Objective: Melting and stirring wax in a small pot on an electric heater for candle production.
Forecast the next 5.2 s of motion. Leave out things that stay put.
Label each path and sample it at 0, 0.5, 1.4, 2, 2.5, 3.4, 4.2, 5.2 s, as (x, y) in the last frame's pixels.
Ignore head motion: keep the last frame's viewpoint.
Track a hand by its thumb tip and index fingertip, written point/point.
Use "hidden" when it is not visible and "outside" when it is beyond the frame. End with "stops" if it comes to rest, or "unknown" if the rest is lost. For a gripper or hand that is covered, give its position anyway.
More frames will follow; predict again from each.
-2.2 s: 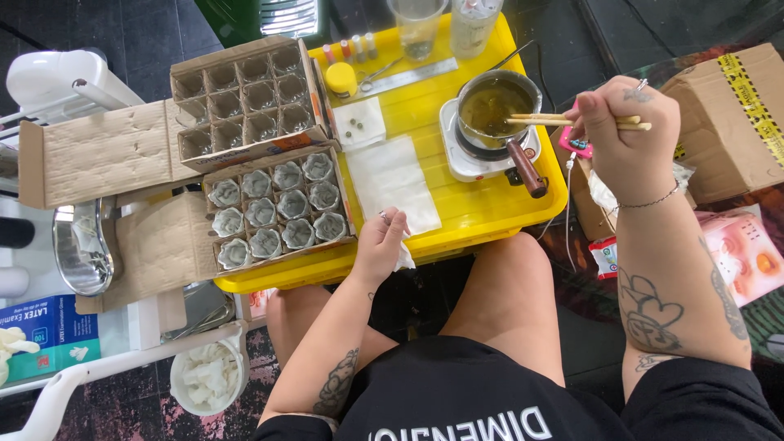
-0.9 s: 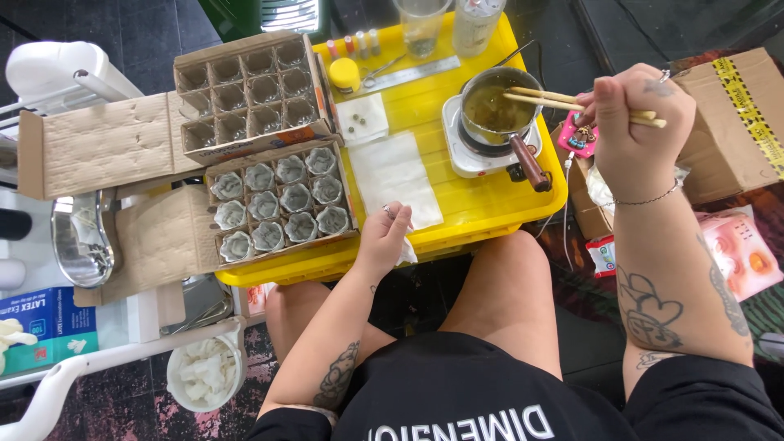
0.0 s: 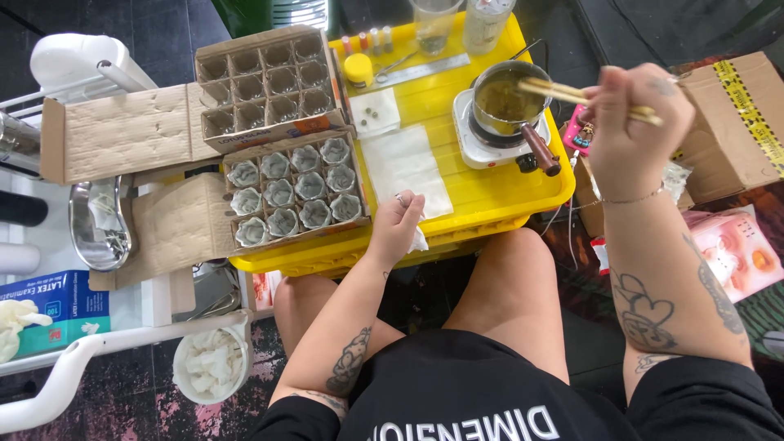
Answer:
pair of wooden chopsticks: (588, 100) (570, 108) (520, 136) (399, 118) (490, 136) (584, 96) (590, 106) (579, 109)
right hand: (606, 68)/(593, 101) (580, 75)/(583, 116) (529, 134)/(529, 145) (394, 101)/(408, 120) (528, 128)/(520, 134) (594, 69)/(588, 94) (602, 79)/(595, 109) (590, 82)/(585, 114)

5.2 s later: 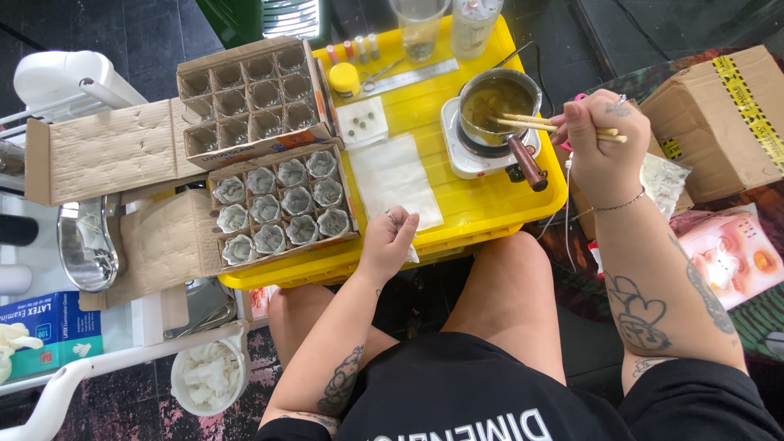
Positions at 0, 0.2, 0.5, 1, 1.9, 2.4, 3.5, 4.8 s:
pair of wooden chopsticks: (559, 127) (572, 116) (582, 115) (580, 121) (570, 119) (565, 122) (396, 148) (587, 110)
right hand: (568, 101)/(565, 132) (597, 94)/(585, 127) (618, 95)/(600, 127) (610, 101)/(595, 136) (594, 96)/(580, 134) (586, 95)/(578, 126) (394, 131)/(402, 151) (599, 74)/(594, 99)

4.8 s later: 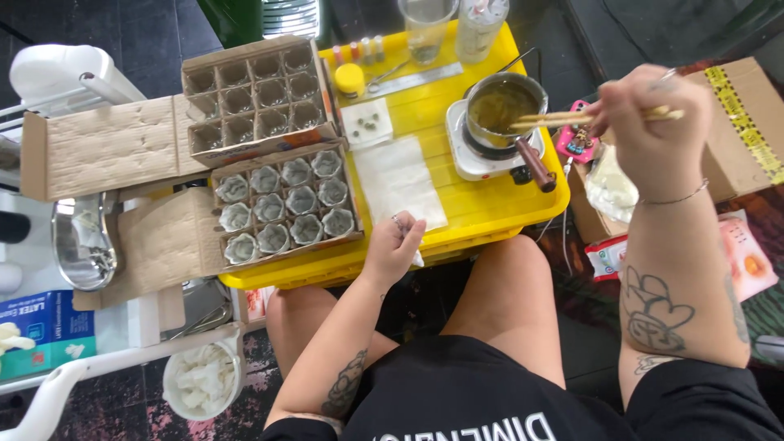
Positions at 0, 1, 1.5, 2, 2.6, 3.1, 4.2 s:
pair of wooden chopsticks: (593, 118) (596, 102) (578, 106) (580, 112) (606, 115) (592, 118) (597, 118)
right hand: (606, 82)/(600, 108) (616, 65)/(609, 108) (579, 87)/(577, 106) (587, 86)/(588, 118) (647, 89)/(625, 129) (631, 97)/(605, 130) (638, 99)/(613, 129)

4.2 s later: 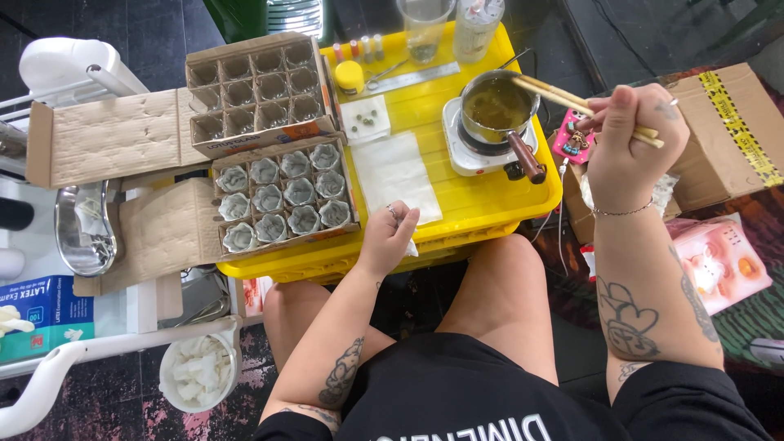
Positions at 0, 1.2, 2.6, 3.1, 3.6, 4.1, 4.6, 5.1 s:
pair of wooden chopsticks: (586, 109) (390, 127) (555, 106) (553, 109) (558, 120) (555, 120) (587, 111) (580, 115)
right hand: (624, 90)/(602, 120) (384, 105)/(399, 126) (557, 91)/(554, 103) (548, 96)/(554, 112) (550, 110)/(554, 119) (550, 110)/(551, 118) (600, 92)/(590, 114) (605, 96)/(587, 127)

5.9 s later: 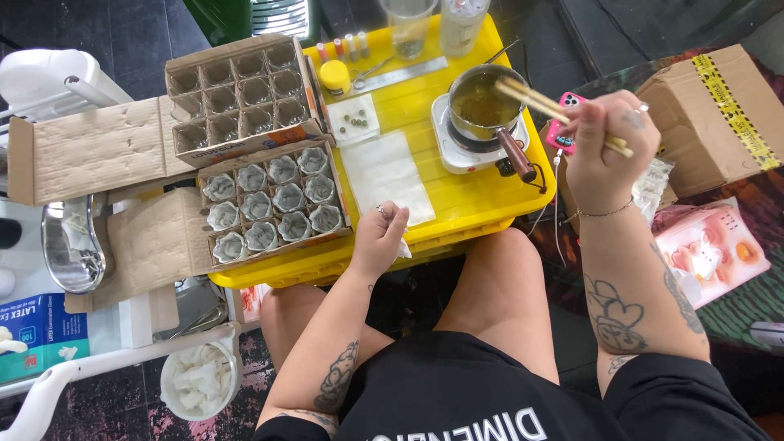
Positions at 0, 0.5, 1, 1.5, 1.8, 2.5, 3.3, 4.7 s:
pair of wooden chopsticks: (564, 116) (561, 120) (460, 135) (373, 137) (372, 138) (566, 102) (553, 85) (546, 100)
right hand: (590, 100)/(577, 126) (588, 100)/(573, 132) (485, 128)/(475, 135) (372, 122)/(387, 143) (371, 126)/(386, 145) (581, 56)/(574, 104) (550, 49)/(553, 83) (545, 84)/(543, 98)

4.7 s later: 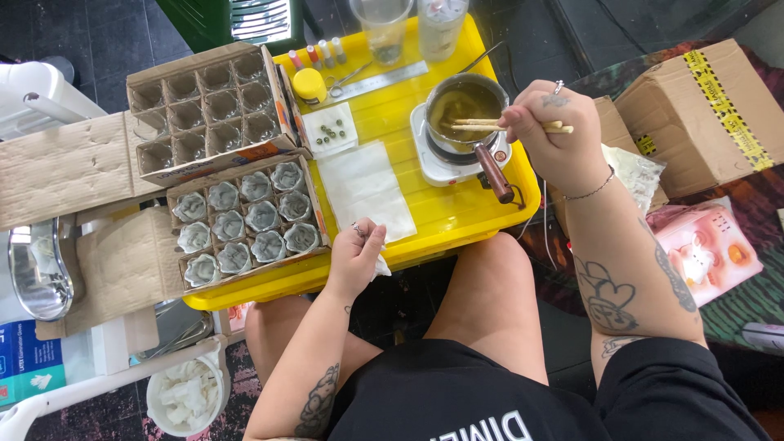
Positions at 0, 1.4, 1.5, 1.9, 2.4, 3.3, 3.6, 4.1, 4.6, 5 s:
pair of wooden chopsticks: (510, 125) (544, 119) (535, 123) (526, 126) (519, 137) (530, 135) (521, 143) (538, 132) stops
right hand: (507, 108)/(507, 122) (578, 97)/(561, 125) (557, 100)/(548, 134) (540, 100)/(536, 138) (513, 119)/(518, 138) (543, 109)/(540, 143) (514, 122)/(522, 144) (563, 115)/(558, 143) stops

